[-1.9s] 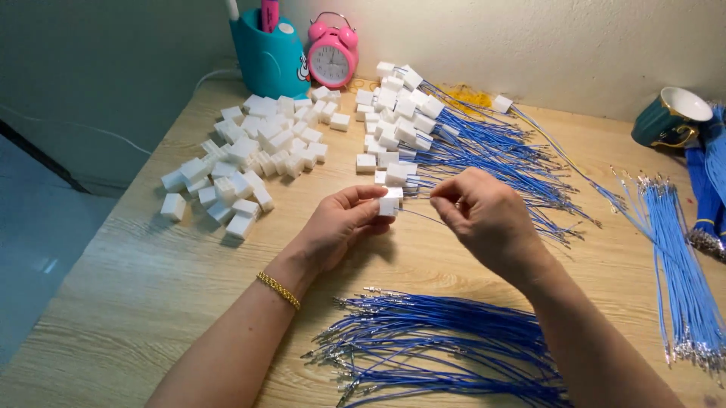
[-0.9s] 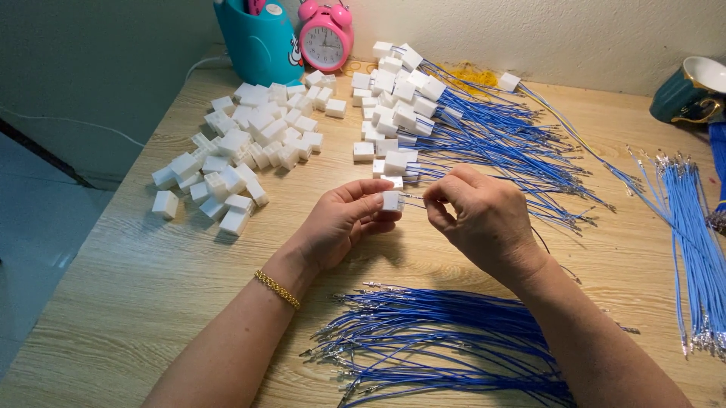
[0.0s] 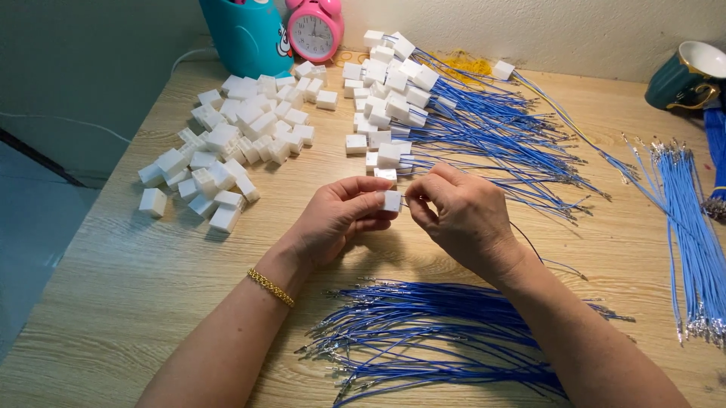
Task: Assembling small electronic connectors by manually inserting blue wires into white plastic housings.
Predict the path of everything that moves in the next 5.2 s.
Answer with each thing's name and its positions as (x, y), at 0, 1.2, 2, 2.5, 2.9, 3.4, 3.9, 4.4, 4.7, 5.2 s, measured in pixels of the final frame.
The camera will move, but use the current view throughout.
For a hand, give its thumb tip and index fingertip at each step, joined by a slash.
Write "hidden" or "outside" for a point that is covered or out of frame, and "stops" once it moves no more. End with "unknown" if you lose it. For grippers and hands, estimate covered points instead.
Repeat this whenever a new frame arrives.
white plastic connector housing: (391, 201) (386, 193) (392, 158) stops
white plastic connector housing: hidden hidden hidden hidden hidden hidden (433, 221) (411, 199) (405, 192) (404, 194)
dark blue wire: (513, 226) (404, 190) (495, 172) (495, 172) hidden hidden hidden hidden hidden hidden
light blue wire: (408, 199) (407, 191) (497, 159) hidden hidden hidden hidden hidden hidden hidden
dark blue wire: hidden hidden hidden hidden hidden hidden hidden hidden (418, 290) (451, 228)
left hand: (385, 196)/(391, 183) (379, 189)/(385, 174) (390, 125)/(397, 112) (323, 123)/(336, 111) (305, 150)/(309, 130) (316, 152)/(323, 152) (437, 248)/(436, 187) (408, 203)/(409, 191) (402, 193)/(401, 182) (400, 196)/(402, 184)
right hand: (410, 193)/(416, 201) (413, 189)/(411, 194) (549, 152)/(550, 169) (541, 165)/(538, 158) (510, 205)/(502, 198) (496, 219)/(489, 210) (440, 219)/(436, 204) (431, 252)/(434, 241) (413, 286)/(426, 284) (460, 234)/(450, 231)

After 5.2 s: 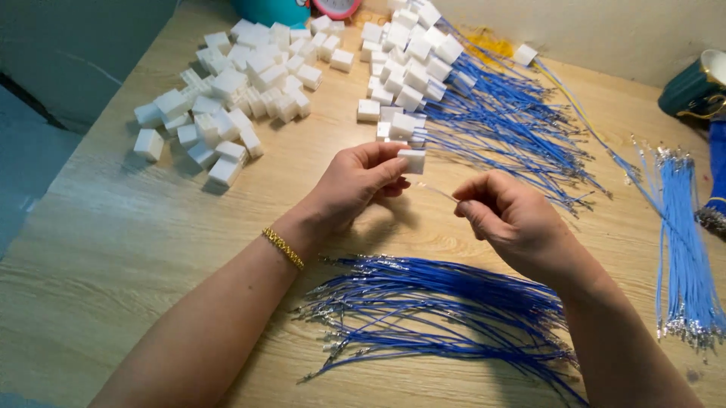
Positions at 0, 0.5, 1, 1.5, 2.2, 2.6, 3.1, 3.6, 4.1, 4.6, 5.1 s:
white plastic connector housing: (411, 161) (426, 176) (427, 175) (430, 182) stops
dark blue wire: (454, 199) (476, 175) (474, 177) (461, 182) (455, 184) (455, 177) (452, 184) (453, 186) (452, 186) (457, 181) (458, 184)
left hand: (408, 161)/(410, 152) (420, 173)/(429, 165) (421, 173)/(431, 166) (422, 178)/(432, 170) (430, 182)/(435, 177) (429, 178)/(434, 169) (428, 182)/(432, 173) (430, 185)/(435, 170) (427, 183)/(435, 169) (424, 175)/(433, 166) (424, 176)/(433, 168)
right hand: (462, 206)/(452, 202) (478, 178)/(476, 175) (477, 181)/(476, 182) (463, 183)/(458, 178) (456, 184)/(458, 187) (457, 178)/(453, 176) (457, 181)/(452, 185) (455, 185)/(456, 193) (457, 182)/(454, 189) (463, 181)/(461, 189) (463, 184)/(465, 194)

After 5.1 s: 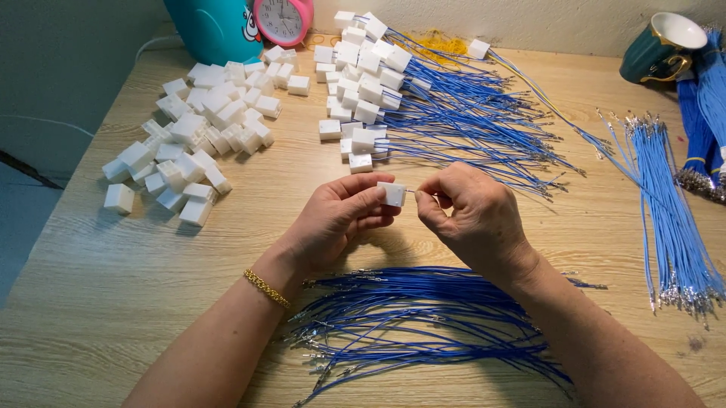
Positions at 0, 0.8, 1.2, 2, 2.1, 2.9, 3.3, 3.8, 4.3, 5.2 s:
white plastic connector housing: (392, 194) (391, 200) (389, 195) (395, 198) (394, 198) (390, 194) (399, 200) (398, 202) (377, 187) (369, 184)
dark blue wire: (415, 192) (408, 203) (408, 192) (411, 196) (411, 195) (406, 192) (410, 193) (408, 196) (433, 182) (469, 190)
left hand: (382, 188)/(394, 178) (391, 199)/(396, 185) (390, 193)/(393, 180) (395, 197)/(396, 183) (394, 198)/(396, 184) (386, 191)/(389, 166) (394, 195)/(402, 180) (394, 198)/(403, 184) (368, 179)/(378, 170) (365, 178)/(370, 169)
right hand: (420, 191)/(423, 200) (408, 199)/(413, 209) (410, 190)/(407, 192) (418, 194)/(413, 198) (416, 194)/(411, 198) (411, 195)/(407, 194) (414, 192)/(411, 196) (411, 193)/(407, 196) (442, 187)/(439, 183) (507, 173)/(503, 177)

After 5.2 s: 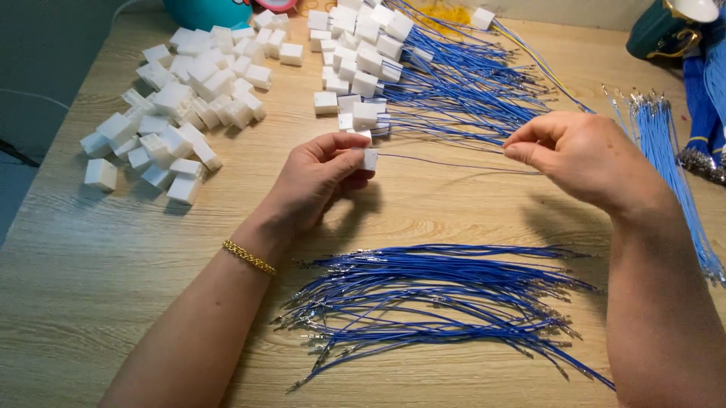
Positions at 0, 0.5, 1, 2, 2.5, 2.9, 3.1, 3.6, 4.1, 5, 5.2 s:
white plastic connector housing: (368, 160) (371, 161) (353, 162) (356, 151) (360, 155) (360, 155) (361, 153) (363, 152) (362, 157) (357, 148) (359, 149)
dark blue wire: (471, 167) (404, 155) (405, 187) (475, 194) (489, 195) (491, 198) (491, 201) (479, 210) (408, 178) (394, 148) (506, 190)
light blue wire: hidden hidden hidden hidden hidden (664, 190) outside outside (404, 165) (394, 140) (392, 140)
left hand: (363, 154)/(368, 144) (365, 154)/(372, 147) (344, 153)/(357, 141) (349, 143)/(357, 130) (350, 150)/(363, 134) (351, 149)/(363, 134) (351, 147)/(362, 132) (353, 150)/(367, 138) (364, 150)/(370, 138) (347, 144)/(359, 126) (348, 146)/(358, 124)
right hand: (510, 149)/(507, 154) (430, 174)/(423, 175) (484, 111)/(478, 121) (505, 169)/(486, 162) (621, 134)/(622, 130) (663, 121)/(658, 122) (725, 93)/outside outside (420, 161)/(413, 154) (402, 148)/(401, 152) (400, 145)/(398, 149)

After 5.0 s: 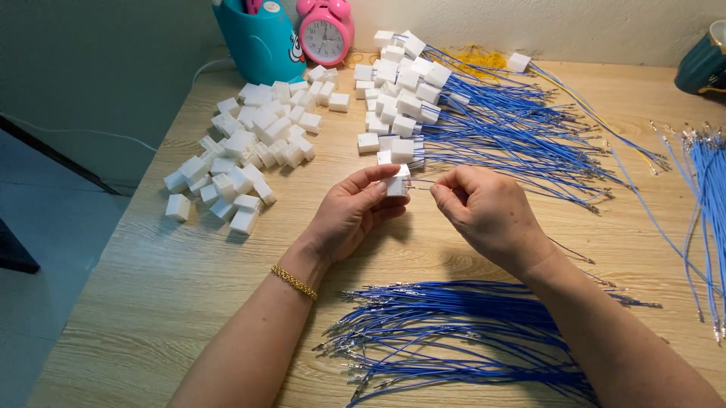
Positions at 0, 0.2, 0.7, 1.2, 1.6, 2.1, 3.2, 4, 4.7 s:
white plastic connector housing: hidden hidden hidden hidden hidden hidden hidden (330, 165) (432, 185)
dark blue wire: (431, 190) (541, 233) (536, 221) (529, 213) (524, 216) (514, 214) (478, 187) stops
light blue wire: (431, 182) (431, 183) (429, 182) (435, 181) (433, 183) (427, 188) (439, 213) stops
left hand: (387, 183)/(398, 166) (388, 185)/(397, 164) (386, 182)/(398, 166) (387, 183)/(400, 167) (393, 185)/(404, 169) (397, 189)/(408, 173) (339, 168)/(341, 146) (336, 171)/(329, 157) (420, 200)/(422, 187)
right hand: (438, 187)/(437, 191) (436, 184)/(435, 188) (433, 185)/(437, 191) (431, 185)/(434, 193) (426, 191)/(431, 199) (419, 192)/(427, 200) (475, 207)/(478, 183) (455, 222)/(452, 203) (436, 187)/(437, 182)

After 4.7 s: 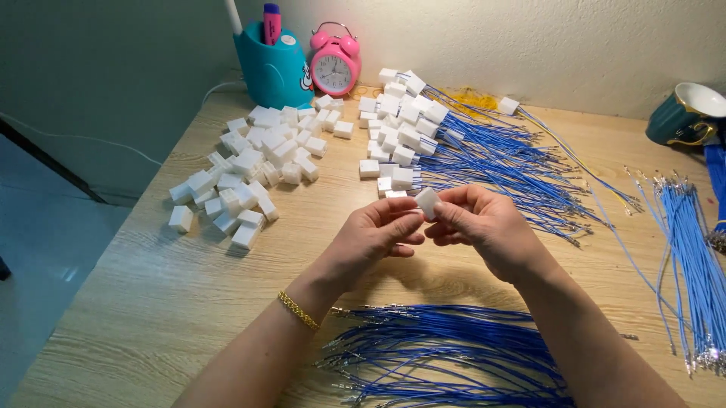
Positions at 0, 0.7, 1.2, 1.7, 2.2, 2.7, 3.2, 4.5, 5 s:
white plastic connector housing: (428, 203) (414, 212) (392, 198) (393, 201) (394, 201) (392, 199) (394, 203) (394, 208) (403, 216)
dark blue wire: hidden hidden hidden (427, 303) (428, 273) (433, 206) (433, 208) (428, 203) (421, 208)
left hand: (417, 216)/(417, 205) (407, 226)/(417, 215) (389, 197)/(387, 191) (390, 200)/(390, 193) (390, 201)/(390, 193) (388, 202)/(391, 189) (392, 202)/(396, 191) (386, 204)/(399, 192) (396, 212)/(409, 200)
right hand: (431, 205)/(432, 201) (418, 212)/(416, 216) (424, 288)/(435, 290) (420, 303)/(431, 300) (431, 275)/(428, 275) (437, 205)/(438, 209) (439, 206)/(439, 214) (432, 202)/(435, 205) (422, 211)/(427, 216)

